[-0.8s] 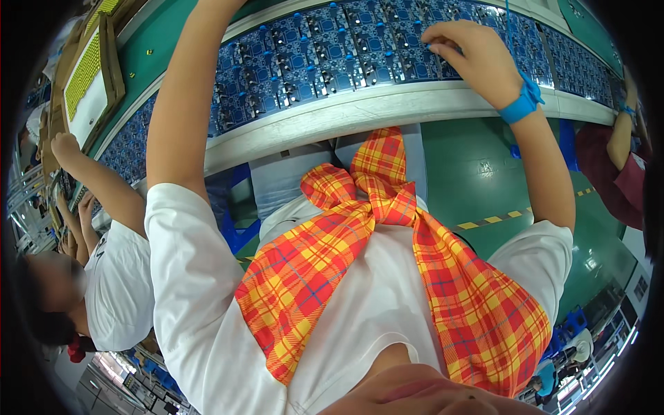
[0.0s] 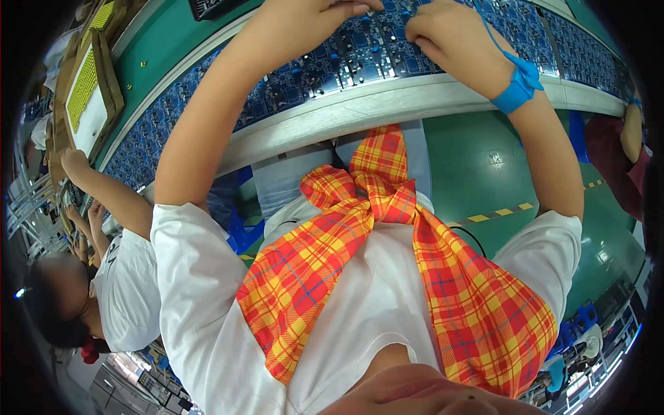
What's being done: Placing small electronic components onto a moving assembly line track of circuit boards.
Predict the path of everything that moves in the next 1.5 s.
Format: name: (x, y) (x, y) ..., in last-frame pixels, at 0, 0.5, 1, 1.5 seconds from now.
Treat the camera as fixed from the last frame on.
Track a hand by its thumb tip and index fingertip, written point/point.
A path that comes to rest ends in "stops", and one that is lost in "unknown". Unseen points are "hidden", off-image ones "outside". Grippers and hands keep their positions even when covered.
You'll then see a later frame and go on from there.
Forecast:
small black capacitor: (371, 11) (377, 38) (388, 65) (386, 73)
left hand: (369, 8)/outside (356, 36)/(364, 29) (376, 61)/(387, 56) (372, 68)/(384, 68)
right hand: (421, 39)/(418, 39) outside outside outside

